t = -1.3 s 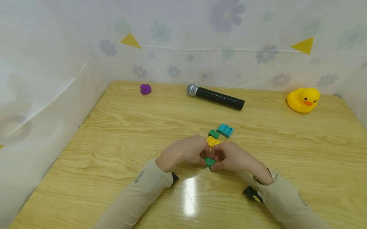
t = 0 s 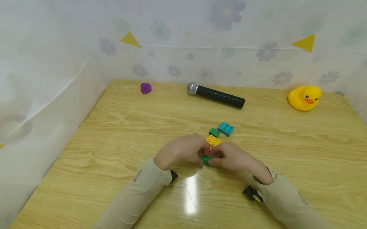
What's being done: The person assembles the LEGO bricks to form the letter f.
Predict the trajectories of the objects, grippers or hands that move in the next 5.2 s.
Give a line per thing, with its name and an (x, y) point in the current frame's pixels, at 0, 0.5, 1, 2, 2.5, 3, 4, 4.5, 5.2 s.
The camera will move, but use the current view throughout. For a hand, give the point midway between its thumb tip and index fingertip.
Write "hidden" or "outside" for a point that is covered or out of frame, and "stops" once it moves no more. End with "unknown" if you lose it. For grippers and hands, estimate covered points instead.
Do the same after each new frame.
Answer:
left hand: (205, 163) (205, 161) (204, 160) (199, 160) stops
right hand: (211, 162) (210, 162) (210, 161) (208, 148) (210, 153) stops

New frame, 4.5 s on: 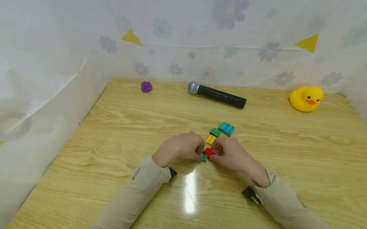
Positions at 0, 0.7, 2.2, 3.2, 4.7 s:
small red LEGO brick: (209, 153) (209, 152) (213, 143) (206, 148) (206, 149)
right hand: (213, 155) (212, 154) (215, 144) (209, 149) (210, 151)

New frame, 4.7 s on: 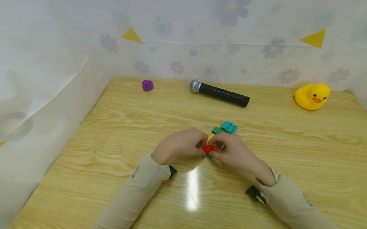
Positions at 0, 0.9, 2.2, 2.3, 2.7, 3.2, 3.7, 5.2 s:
small green LEGO brick: (208, 155) (208, 155) (206, 154) (207, 155) (205, 152) (203, 148) (202, 148) hidden
long yellow LEGO brick: (212, 136) (212, 136) (212, 136) (212, 136) (212, 136) (219, 142) (218, 145) (216, 138)
right hand: (212, 151) (212, 154) (212, 156) (213, 157) (213, 157) (223, 143) (223, 149) (219, 140)

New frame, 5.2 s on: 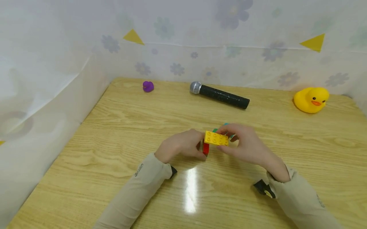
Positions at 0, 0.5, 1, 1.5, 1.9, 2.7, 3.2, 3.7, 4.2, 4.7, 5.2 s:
long yellow LEGO brick: (216, 139) (213, 143) (211, 144) (210, 145) stops
left hand: (209, 152) (206, 151) (205, 146) (204, 147) (203, 147) (202, 148) (203, 149) (208, 147) stops
right hand: (219, 141) (215, 146) (213, 147) (213, 147) (212, 147) (212, 147) (213, 148) (214, 150) (213, 146) (219, 132) (217, 135)

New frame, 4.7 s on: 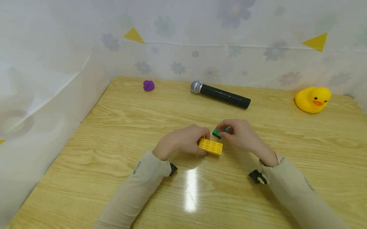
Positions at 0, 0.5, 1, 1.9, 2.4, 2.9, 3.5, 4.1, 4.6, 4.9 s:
small green LEGO brick: (217, 133) (219, 134) (217, 137) (218, 136) (221, 128) (220, 129) (216, 135) (212, 139) (211, 142) (210, 142)
right hand: (220, 132) (218, 135) (220, 137) (220, 137) (222, 131) (221, 131) (217, 137) (213, 141) (210, 144) (210, 143)

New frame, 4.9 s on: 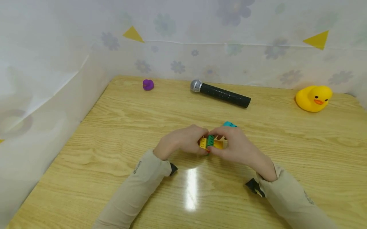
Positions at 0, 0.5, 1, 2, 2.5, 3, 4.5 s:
turquoise LEGO brick: (230, 125) (230, 125) (230, 125) (230, 125) (230, 125) (230, 125) (225, 133)
right hand: (210, 142) (209, 143) (208, 143) (209, 144) (208, 144) (222, 129) (227, 134)

